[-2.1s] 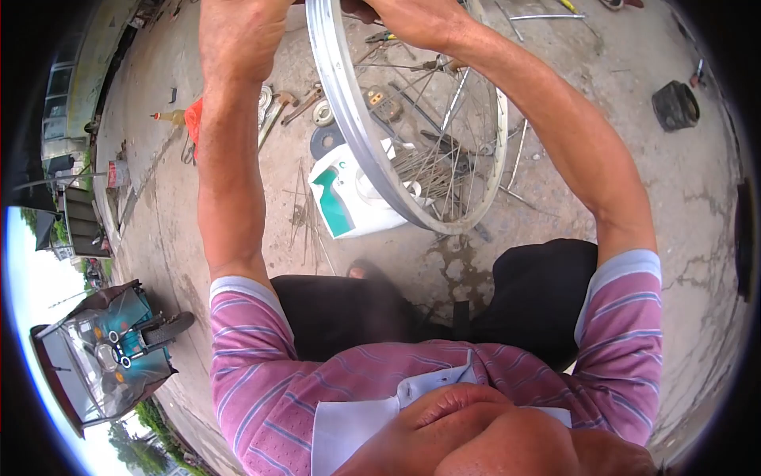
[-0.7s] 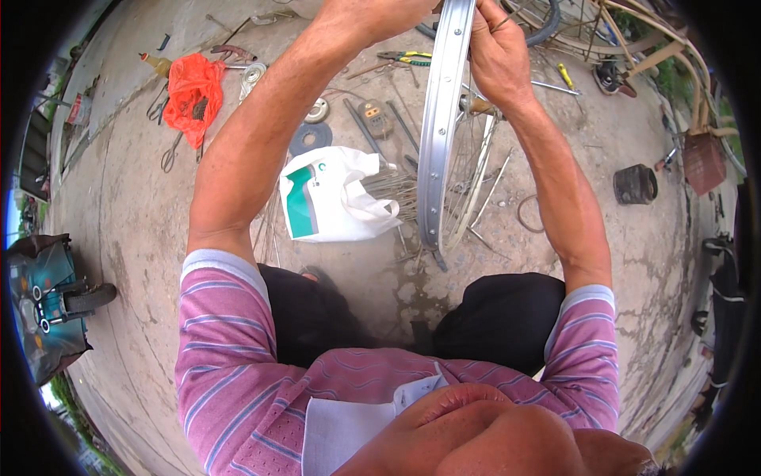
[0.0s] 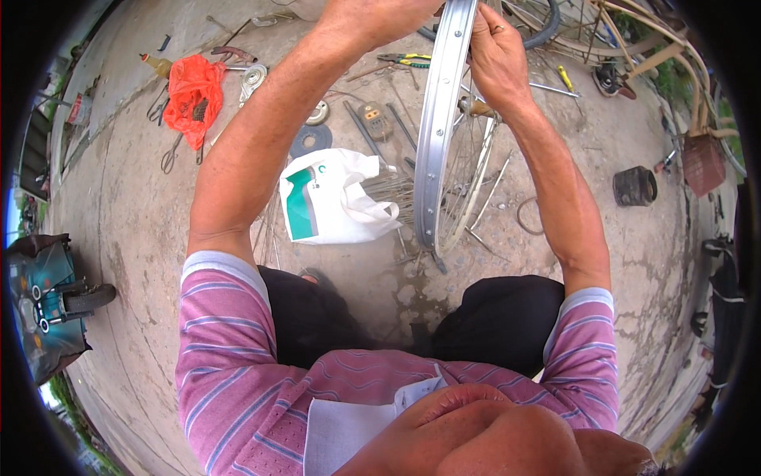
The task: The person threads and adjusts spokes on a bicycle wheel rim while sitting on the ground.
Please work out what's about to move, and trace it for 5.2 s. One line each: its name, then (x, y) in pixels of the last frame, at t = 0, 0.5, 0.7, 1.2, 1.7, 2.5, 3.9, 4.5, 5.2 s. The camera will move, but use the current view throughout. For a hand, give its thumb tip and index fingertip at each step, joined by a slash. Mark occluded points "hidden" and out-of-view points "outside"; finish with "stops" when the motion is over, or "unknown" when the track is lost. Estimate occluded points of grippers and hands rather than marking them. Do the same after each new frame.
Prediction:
silver spoked bicycle wheel: (457, 117) (455, 114) (455, 116) (455, 115) (455, 114) (453, 114) (447, 119) (421, 127) (413, 130)
right hand: (462, 7)/(444, 16) (463, 6)/(447, 18) (466, 6)/(450, 18) (465, 8)/(456, 24) (463, 6)/(451, 22) (460, 8)/(452, 27) (441, 1)/(426, 16) (407, 5)/(388, 17) (374, 19)/(364, 33)

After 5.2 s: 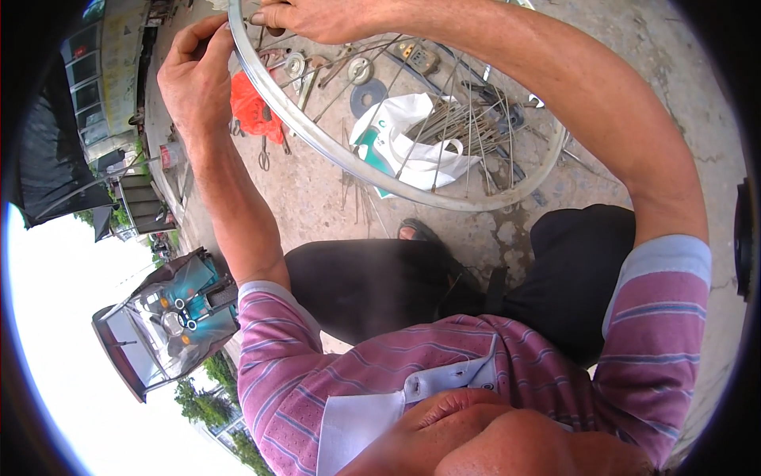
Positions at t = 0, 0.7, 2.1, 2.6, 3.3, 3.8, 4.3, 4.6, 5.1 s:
silver spoked bicycle wheel: (402, 67) (398, 66) (402, 65) (408, 61) (438, 41) stops
left hand: (225, 26)/(222, 19) (221, 27)/(218, 19) (223, 24)/(219, 15) (219, 21)/(219, 11) outside outside outside outside outside
right hand: (257, 15)/(274, 23) (257, 9)/(274, 20) (254, 9)/(273, 19) (243, 18)/(255, 19) outside outside outside outside outside

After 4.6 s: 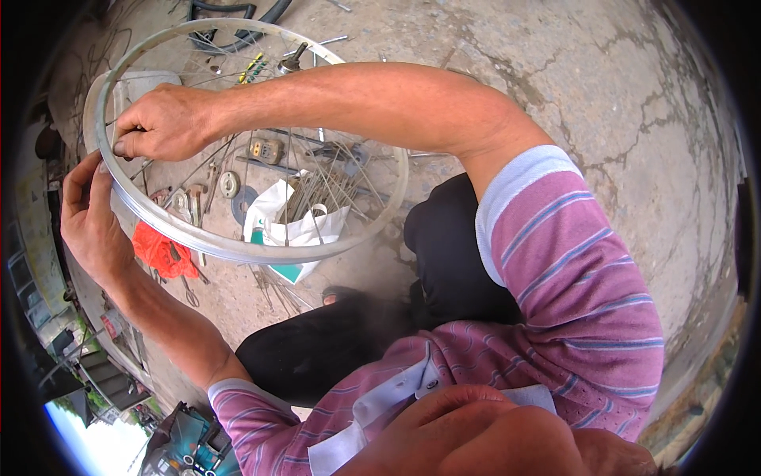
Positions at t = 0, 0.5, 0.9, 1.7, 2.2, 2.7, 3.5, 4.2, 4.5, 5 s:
silver spoked bicycle wheel: (253, 137) (251, 136) (250, 138) (248, 153) (243, 178) (249, 171) (238, 173) (239, 162) stops
right hand: (122, 156)/(129, 154) (122, 157)/(131, 151) (127, 153)/(128, 148) (121, 134)/(122, 138) (126, 131)/(128, 135) (125, 129)/(134, 133) (126, 126)/(136, 134) (130, 127)/(138, 131) stops

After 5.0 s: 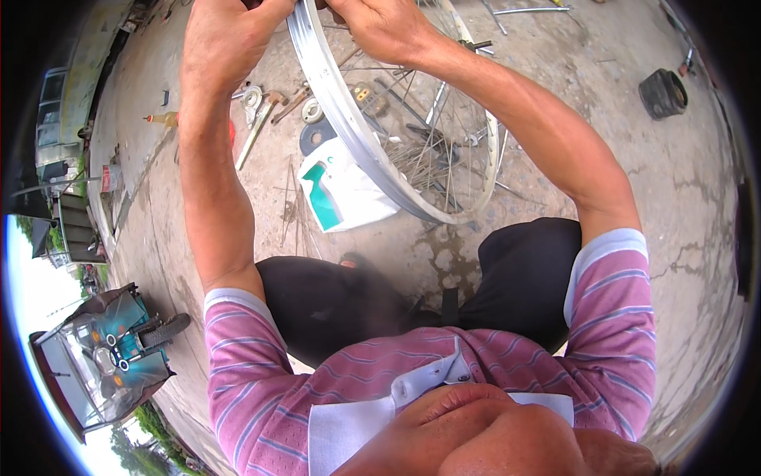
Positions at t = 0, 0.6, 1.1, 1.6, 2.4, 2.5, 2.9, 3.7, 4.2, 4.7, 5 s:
right hand: outside outside outside outside outside outside outside outside/(268, 1) outside outside outside

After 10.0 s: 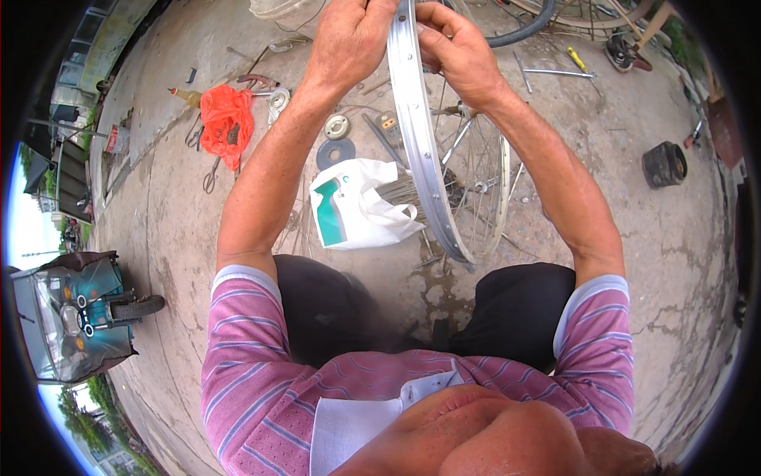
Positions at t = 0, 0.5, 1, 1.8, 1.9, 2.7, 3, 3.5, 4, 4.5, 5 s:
silver spoked bicycle wheel: (451, 119) (451, 120) (452, 124) (552, 131) (560, 134) (550, 121) (566, 139) (567, 135) (573, 142) (556, 145) (542, 142)
thin metal spoke: hidden hidden hidden (450, 105) (452, 108) (416, 123) (419, 131) (430, 158) (433, 161) (447, 181) (452, 196)
right hand: (410, 25)/(401, 21) (407, 30)/(401, 28) (409, 27)/(402, 29) (561, 9)/(544, 6) (576, 12)/(560, 8) (624, 24)/(614, 23) (651, 48)/(644, 49) (663, 66)/(659, 70) (677, 81)/(660, 72) (662, 91)/(646, 81) (653, 74)/(637, 60)

